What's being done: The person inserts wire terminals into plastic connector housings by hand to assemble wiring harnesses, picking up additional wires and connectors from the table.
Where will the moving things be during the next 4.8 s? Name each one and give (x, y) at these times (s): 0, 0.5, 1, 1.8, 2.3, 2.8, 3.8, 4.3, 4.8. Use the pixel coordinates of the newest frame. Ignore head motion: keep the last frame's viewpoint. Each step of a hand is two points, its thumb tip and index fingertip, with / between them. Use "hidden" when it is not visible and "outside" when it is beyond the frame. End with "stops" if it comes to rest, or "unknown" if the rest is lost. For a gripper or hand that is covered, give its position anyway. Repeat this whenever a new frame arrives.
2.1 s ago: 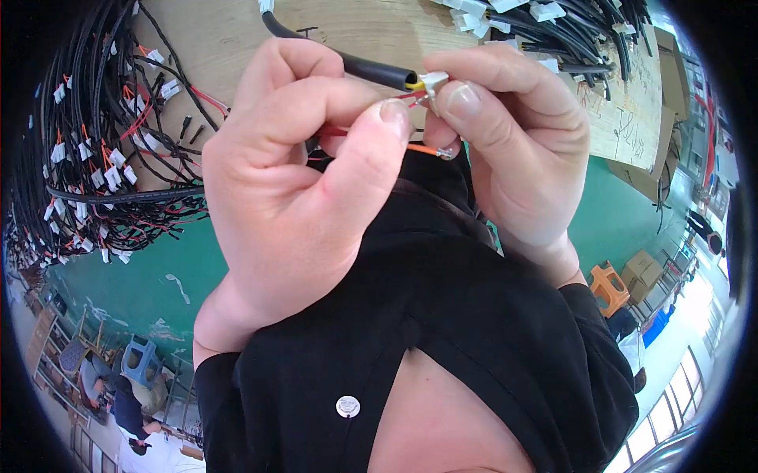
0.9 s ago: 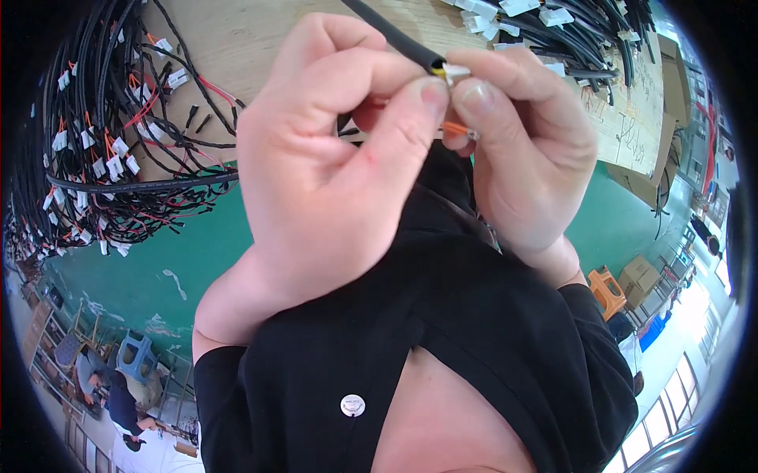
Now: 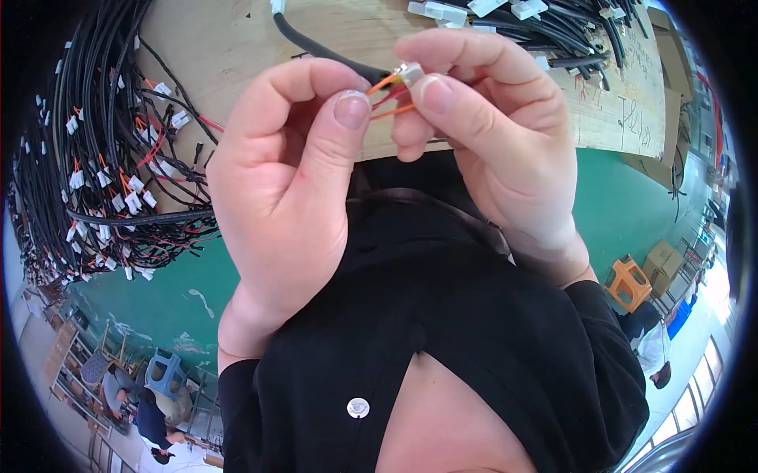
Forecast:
short black cable with white connectors: (334, 58) (330, 60) (321, 59) (320, 71) (326, 74) (329, 74) (334, 86) (343, 84) (316, 70)
long black cable with orange and red wires: (381, 104) (348, 132) (318, 128) (317, 147) (324, 146) (329, 135) (310, 157) (312, 155) (315, 152)
left hand: (354, 103)/(351, 79) (392, 132)/(387, 99) (362, 113)/(357, 104) (350, 111)/(350, 111) (358, 120)/(360, 114) (373, 125)/(375, 118) (376, 146)/(371, 137) (387, 142)/(387, 131) (374, 134)/(372, 121)
right hand: (445, 79)/(407, 45) (431, 64)/(401, 47) (429, 52)/(382, 45) (443, 60)/(394, 45) (430, 89)/(405, 61) (427, 77)/(393, 59) (434, 94)/(408, 63) (423, 105)/(406, 76) (419, 92)/(403, 74)

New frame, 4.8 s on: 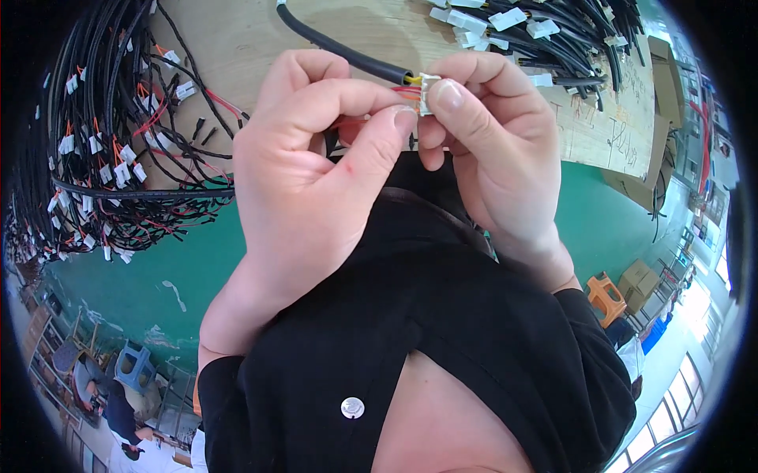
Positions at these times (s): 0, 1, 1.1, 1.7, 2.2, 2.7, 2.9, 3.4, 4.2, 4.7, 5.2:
short black cable with white connectors: (346, 54) (346, 46) (345, 46) (378, 49) (380, 55) outside outside (291, 9) (257, 52) (310, 112) (317, 109)
long black cable with orange and red wires: (332, 135) (339, 138) (342, 137) (353, 137) (377, 118) (320, 84) (283, 66) (264, 91) (260, 125) (291, 145) (304, 143)
left hand: (393, 125)/(392, 112) (392, 119)/(393, 120) (390, 120)/(392, 121) (413, 109)/(424, 120) (395, 74)/(384, 33) (360, 47)/outside outside outside (147, 75)/(162, 54) (203, 110)/(218, 95) (209, 107)/(232, 92)
right hand: (443, 90)/(427, 72) (449, 88)/(439, 77) (446, 84)/(436, 74) (459, 108)/(447, 85) (451, 92)/(446, 68) unknown

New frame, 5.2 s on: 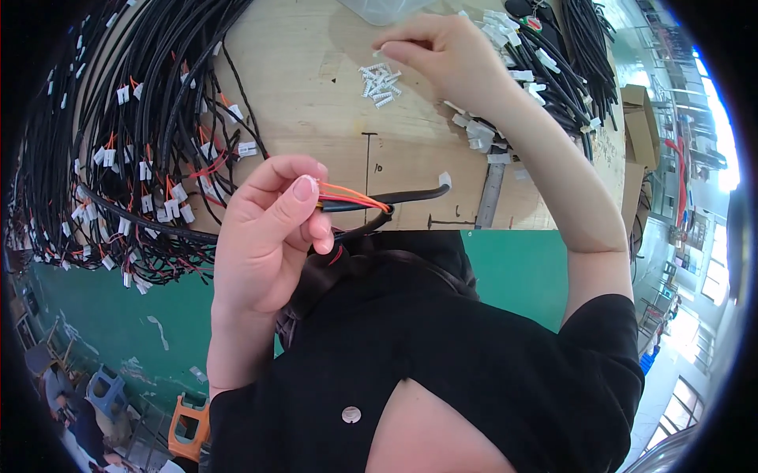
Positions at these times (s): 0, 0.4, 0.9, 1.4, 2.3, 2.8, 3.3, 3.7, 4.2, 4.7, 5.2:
short black cable with white connectors: (386, 199) (433, 222) (469, 205) (463, 209) (454, 214) (447, 220) (440, 226) (455, 221) (450, 206) (448, 200) (448, 231)
long black cable with orange and red wires: (374, 222) (413, 233) (437, 251) (438, 239) (440, 219) (436, 231) (433, 223) (436, 214) (434, 202) (431, 195) (445, 210)
small white connector locking clip: hidden (380, 179) (412, 194) (407, 228) (420, 215) (418, 226) (421, 225) (415, 216) (410, 203) (407, 195) hidden
left hand: (299, 178)/(316, 169) (355, 183)/(380, 183) (402, 211)/(407, 195) (391, 188)/(406, 176) (401, 199)/(396, 185) (407, 221)/(399, 203) (403, 207)/(399, 192) (391, 202)/(387, 184) (381, 194)/(377, 176) (382, 188)/(376, 175) (432, 219)/(412, 183)
right hand: (396, 57)/(386, 56) (411, 177)/(394, 160) (435, 220)/(420, 177) (439, 224)/(436, 222) (433, 219)/(440, 181) (420, 241)/(432, 208) (432, 244)/(427, 204) (435, 234)/(442, 231) (422, 242)/(426, 231) (405, 232)/(414, 221) (443, 255)/(435, 213)

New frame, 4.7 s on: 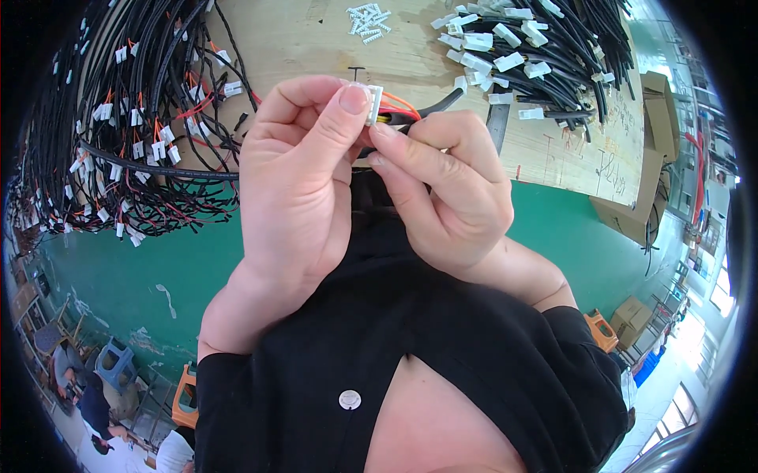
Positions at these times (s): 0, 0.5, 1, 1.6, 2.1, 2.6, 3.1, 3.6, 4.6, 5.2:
short black cable with white connectors: (426, 112) (417, 133) (452, 114) (489, 157) (515, 139) (464, 93) hidden hidden hidden hidden
long black cable with orange and red wires: (405, 108) (424, 124) (441, 141) (439, 165) (380, 174) (373, 127) hidden hidden hidden hidden
left hand: (345, 95)/(342, 87) (388, 108)/(372, 81) (436, 147)/(450, 135) (434, 177)/(438, 158) (370, 191)/(362, 144) (308, 136)/(373, 79) unknown
right hand: (384, 158)/(384, 133) (417, 166)/(403, 116) (498, 102)/(475, 59) (524, 215)/(553, 155) (546, 192)/(575, 142) (545, 154)/(565, 100) (486, 181)/outside (336, 197)/(302, 154) (338, 165)/(318, 140) (209, 34)/(192, 51)

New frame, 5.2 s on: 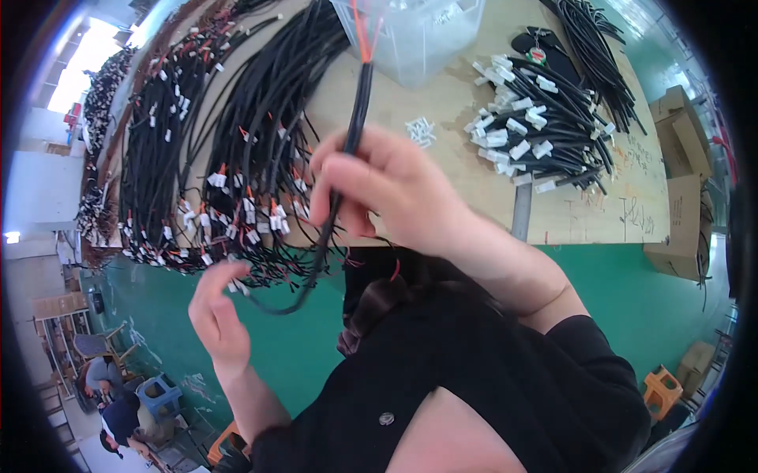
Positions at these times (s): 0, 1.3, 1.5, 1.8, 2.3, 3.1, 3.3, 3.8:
long black cable with orange and red wires: (346, 160) (503, 217) (505, 211) (496, 221) (473, 225) (458, 217) (464, 210) (461, 222)
short black cable with white connectors: hidden hidden hidden hidden hidden (608, 186) (569, 185) (503, 208)
left hand: (229, 288)/(239, 263) (494, 222)/(504, 227) (493, 227)/(498, 234) (489, 226)/(492, 243) (490, 235)/(488, 230) (468, 211)/(479, 213) (475, 206)/(487, 206) (477, 219)/(490, 230)
right hand: (336, 158)/(323, 163) (525, 204)/(515, 202) (506, 219)/(500, 216) (552, 183)/(523, 200) (510, 212)/(505, 217) (603, 189)/(600, 178) (543, 219)/(546, 212) (538, 225)/(529, 190)

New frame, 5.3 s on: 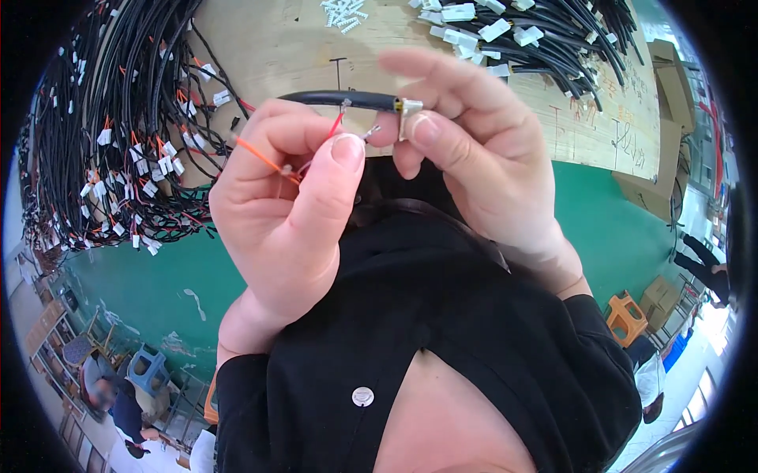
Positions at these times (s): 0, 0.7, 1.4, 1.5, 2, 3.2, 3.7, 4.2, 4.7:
long black cable with orange and red wires: (296, 177) (307, 179) (306, 185) (305, 186) (304, 188) (316, 183) (312, 175) stops
short black cable with white connectors: (338, 98) (330, 106) (340, 118) (339, 119) (340, 120) (356, 99) stops
left hand: (350, 145)/(343, 148) (354, 148)/(357, 152) (350, 152)/(358, 156) (351, 152)/(359, 158) (359, 153)/(359, 163) (372, 149)/(375, 156) (363, 143)/(377, 137) (361, 148)/(377, 150) (372, 143)/(383, 148)
right hand: (416, 121)/(385, 94) (422, 112)/(382, 99) (418, 117)/(385, 101) (419, 116)/(387, 100) (418, 127)/(387, 109) (444, 116)/(409, 87) (428, 118)/(405, 91) (439, 100)/(410, 82) (425, 122)/(415, 101)

